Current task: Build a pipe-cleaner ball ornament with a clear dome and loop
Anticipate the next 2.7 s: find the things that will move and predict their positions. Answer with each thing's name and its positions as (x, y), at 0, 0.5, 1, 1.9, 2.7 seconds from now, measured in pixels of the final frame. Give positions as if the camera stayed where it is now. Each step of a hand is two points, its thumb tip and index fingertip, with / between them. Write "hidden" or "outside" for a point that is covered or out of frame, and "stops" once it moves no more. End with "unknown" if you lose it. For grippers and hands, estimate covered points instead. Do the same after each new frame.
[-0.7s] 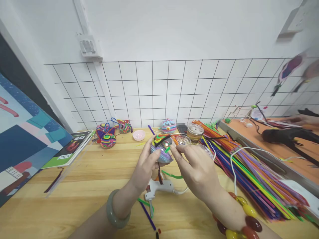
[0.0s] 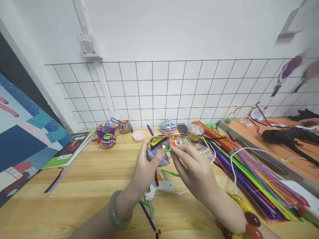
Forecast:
clear dome ball ornament with purple loop: (159, 149) (158, 148) (157, 147) (121, 141) (126, 145)
long green pipe cleaner: (172, 174) (177, 178) (169, 156) (136, 202) (134, 209)
left hand: (163, 148)/(157, 137) (163, 150)/(156, 137) (164, 152)/(154, 137) (96, 143)/(126, 129) (103, 140)/(138, 127)
right hand: (176, 156)/(168, 149) (175, 156)/(171, 158) (173, 158)/(170, 161) (165, 174)/(162, 175) unknown

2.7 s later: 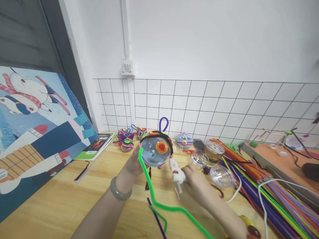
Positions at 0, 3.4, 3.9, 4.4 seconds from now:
clear dome ball ornament with purple loop: (156, 149) (165, 146) stops
long green pipe cleaner: (162, 206) (176, 184) stops
left hand: (141, 142)/(164, 137) (156, 149)/(156, 132) stops

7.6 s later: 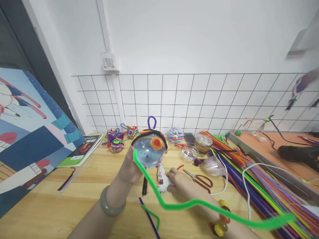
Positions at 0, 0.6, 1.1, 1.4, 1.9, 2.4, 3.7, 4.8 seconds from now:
clear dome ball ornament with purple loop: (150, 149) (166, 157) (172, 160) stops
long green pipe cleaner: (189, 204) (207, 218) (199, 215) (197, 212) (196, 213) (188, 201) stops
white hot glue gun: (163, 179) (173, 186) stops
left hand: (133, 144)/(156, 142) (161, 158)/(164, 142) (170, 159)/(169, 144) (171, 157)/(169, 145) (171, 156)/(170, 145) (171, 155)/(171, 149) (171, 159)/(167, 149) (169, 155)/(168, 151)
right hand: (170, 180)/(171, 183) (205, 175)/(203, 176) (183, 180)/(178, 173) (185, 178)/(178, 170) (185, 177)/(178, 168) (184, 176)/(177, 164) (182, 176)/(175, 164) (182, 176)/(175, 165)

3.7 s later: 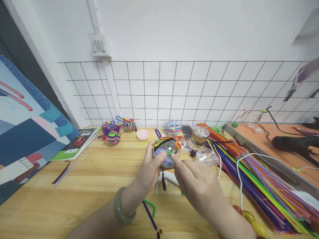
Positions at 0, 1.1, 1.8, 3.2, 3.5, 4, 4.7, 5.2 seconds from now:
left hand: (167, 151)/(163, 141) (165, 147)/(164, 143) (165, 147)/(164, 143) (167, 148)/(165, 143) (164, 146)/(165, 143) (167, 148)/(165, 144) (167, 149)/(165, 144) (169, 150)/(166, 146)

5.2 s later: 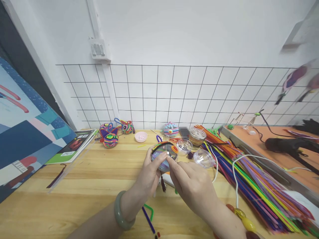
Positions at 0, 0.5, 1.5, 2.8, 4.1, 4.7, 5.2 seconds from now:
long green pipe cleaner: (176, 191) (166, 158) (164, 156) (164, 155) (165, 154) (158, 152) (167, 158)
left hand: (167, 152)/(164, 148) (164, 151)/(162, 146) (163, 149)/(166, 147) (162, 149)/(168, 147) (164, 147)/(171, 146) (167, 151)/(170, 151) (165, 149)/(170, 147)
right hand: (173, 168)/(167, 158) (172, 168)/(168, 162) (177, 167)/(166, 159) (177, 166)/(166, 159) (179, 165)/(168, 158) (177, 166)/(166, 158) (176, 163)/(171, 162)

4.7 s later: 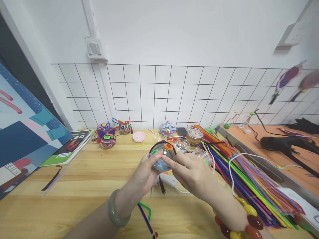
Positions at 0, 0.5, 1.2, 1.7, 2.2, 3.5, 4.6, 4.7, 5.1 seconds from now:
clear dome ball ornament with purple loop: (162, 156) (161, 155) (161, 156) (161, 155) (161, 155) (158, 152) (155, 149) (155, 149) (145, 143)
long green pipe cleaner: (155, 152) (164, 158) (163, 157) (163, 156) (163, 157) (152, 151) (220, 166) (220, 166) (166, 150)
left hand: (164, 151)/(168, 151) (162, 149)/(167, 147) (162, 150)/(167, 148) (162, 149)/(168, 147) (162, 150)/(167, 147) (163, 150)/(163, 147) (161, 150)/(157, 141) (162, 150)/(158, 141) (144, 137)/(145, 135)
right hand: (174, 166)/(163, 158) (174, 163)/(168, 162) (176, 164)/(165, 161) (179, 163)/(165, 159) (178, 163)/(165, 157) (175, 163)/(164, 157) (181, 174)/(170, 166) (181, 176)/(169, 166) (181, 196)/(167, 196)

